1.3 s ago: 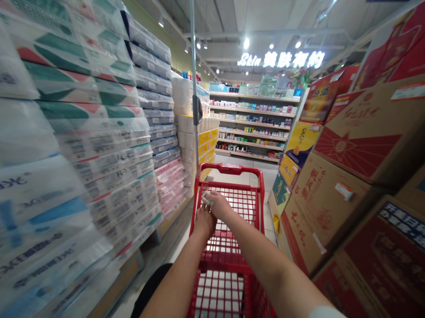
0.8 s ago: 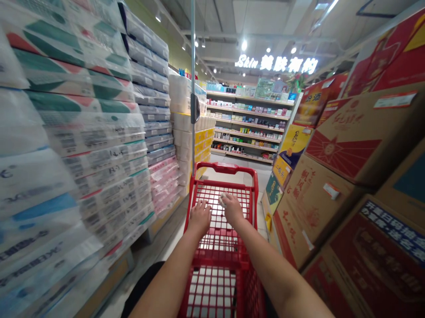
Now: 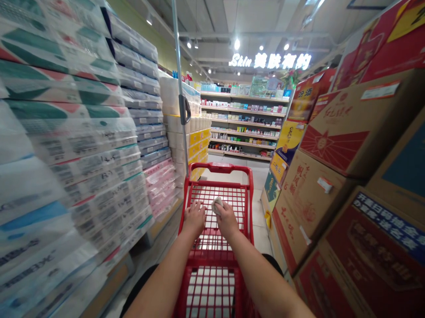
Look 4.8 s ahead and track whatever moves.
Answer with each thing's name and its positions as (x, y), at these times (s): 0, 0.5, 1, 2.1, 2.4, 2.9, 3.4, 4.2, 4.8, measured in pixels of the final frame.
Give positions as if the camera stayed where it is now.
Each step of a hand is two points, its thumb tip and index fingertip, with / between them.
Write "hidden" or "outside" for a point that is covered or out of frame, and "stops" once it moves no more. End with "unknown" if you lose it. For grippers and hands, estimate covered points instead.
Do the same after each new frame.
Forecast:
small crumpled whitish cleaning cloth: (216, 204) (218, 205) (223, 203) (225, 204) (223, 206) (220, 213) (218, 216) (217, 211) (225, 211)
right hand: (220, 215)/(213, 203) (220, 214)/(213, 206) (223, 212)/(217, 204) (224, 214)/(220, 204) (225, 218)/(219, 203) (225, 206)/(225, 199) (213, 225)/(212, 210) (220, 226)/(212, 211) (223, 216)/(221, 205)

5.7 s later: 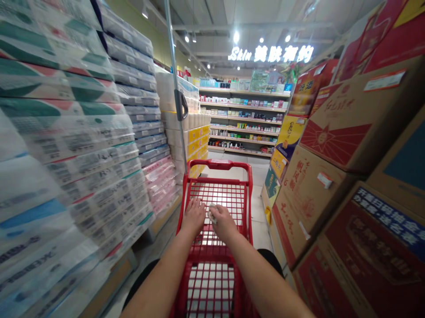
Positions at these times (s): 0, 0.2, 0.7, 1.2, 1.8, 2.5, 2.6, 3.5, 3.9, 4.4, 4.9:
small crumpled whitish cleaning cloth: (212, 215) (214, 212) (218, 209) (212, 216) (219, 212) (222, 209) (217, 215) (214, 217) (215, 216) (221, 211) (213, 218)
right hand: (215, 218)/(209, 208) (216, 218)/(210, 207) (219, 215)/(213, 204) (214, 221)/(207, 212) (222, 218)/(214, 208) (224, 216)/(217, 207) (220, 219)/(212, 212) (218, 219)/(211, 214) (218, 219)/(211, 213) (223, 217)/(215, 209) (218, 221)/(210, 215)

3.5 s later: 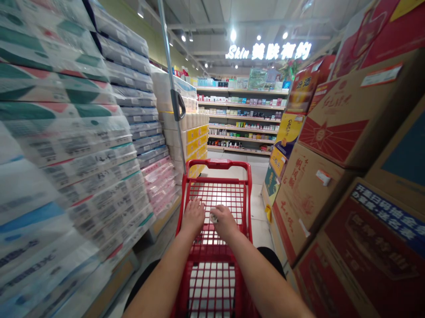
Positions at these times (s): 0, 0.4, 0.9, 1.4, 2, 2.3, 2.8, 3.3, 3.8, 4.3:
small crumpled whitish cleaning cloth: (213, 216) (214, 215) (220, 211) (212, 218) (216, 215) (219, 223) (224, 234) stops
left hand: (203, 210)/(203, 203) (203, 210)/(203, 204) (203, 210)/(203, 204) (203, 210)/(203, 204) (203, 210)/(203, 203) (204, 210)/(203, 203) (206, 210)/(205, 204) (207, 218)/(207, 206) (213, 241)/(215, 230) (215, 240)/(215, 228)
right hand: (217, 219)/(210, 214) (217, 218)/(210, 213) (222, 217)/(214, 209) (217, 221)/(209, 215) (222, 219)/(212, 211) (224, 232)/(213, 226) (228, 239)/(220, 234) (225, 241)/(216, 232) stops

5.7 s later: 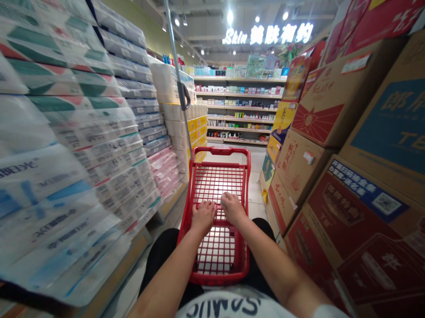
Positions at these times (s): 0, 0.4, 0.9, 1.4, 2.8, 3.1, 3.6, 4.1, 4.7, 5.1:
small crumpled whitish cleaning cloth: (224, 201) (223, 203) (221, 205) (223, 207) (225, 204) (225, 204) (222, 209) stops
right hand: (223, 205)/(218, 201) (227, 208)/(220, 205) (224, 208)/(219, 207) (224, 211)/(221, 209) (226, 208)/(221, 206) (226, 207)/(222, 207) (224, 211)/(219, 212) (221, 216)/(215, 214) (222, 217)/(215, 203) (227, 219)/(216, 206)

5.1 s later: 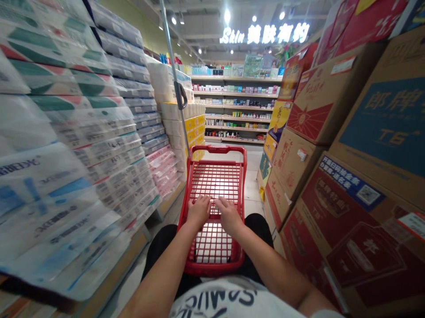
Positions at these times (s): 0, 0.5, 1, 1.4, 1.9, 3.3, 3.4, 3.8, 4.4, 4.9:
small crumpled whitish cleaning cloth: (218, 206) (215, 206) (220, 202) (222, 200) (220, 203) (219, 195) (212, 201) (210, 203) (216, 205) (211, 196)
left hand: (210, 202)/(212, 197) (210, 202)/(213, 197) (209, 202)/(213, 197) (214, 206)/(213, 197) (209, 219)/(214, 200) (209, 213)/(211, 199) (209, 212)/(210, 199) (211, 213)/(210, 200) (210, 213)/(212, 201) (207, 211)/(211, 201)
right hand: (224, 213)/(213, 201) (218, 212)/(211, 205) (223, 209)/(215, 204) (225, 207)/(218, 203) (222, 209)/(215, 204) (221, 203)/(213, 197) (217, 209)/(207, 204) (217, 212)/(206, 199) (219, 208)/(211, 206) (211, 203)/(208, 197)

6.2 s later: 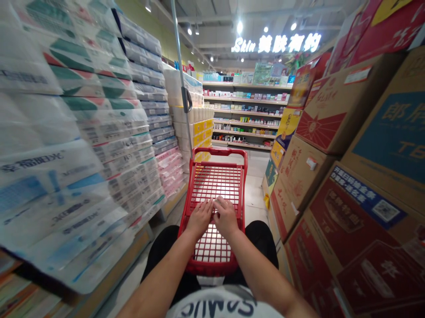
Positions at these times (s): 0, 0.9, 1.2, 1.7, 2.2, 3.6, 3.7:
small crumpled whitish cleaning cloth: (216, 206) (225, 200) (219, 202) (226, 199) (220, 201) stops
right hand: (218, 213)/(212, 202) (228, 206)/(223, 195) (221, 209)/(217, 197) (229, 209)/(222, 195) (224, 209)/(216, 200) (225, 209)/(216, 199) (226, 207)/(219, 197)

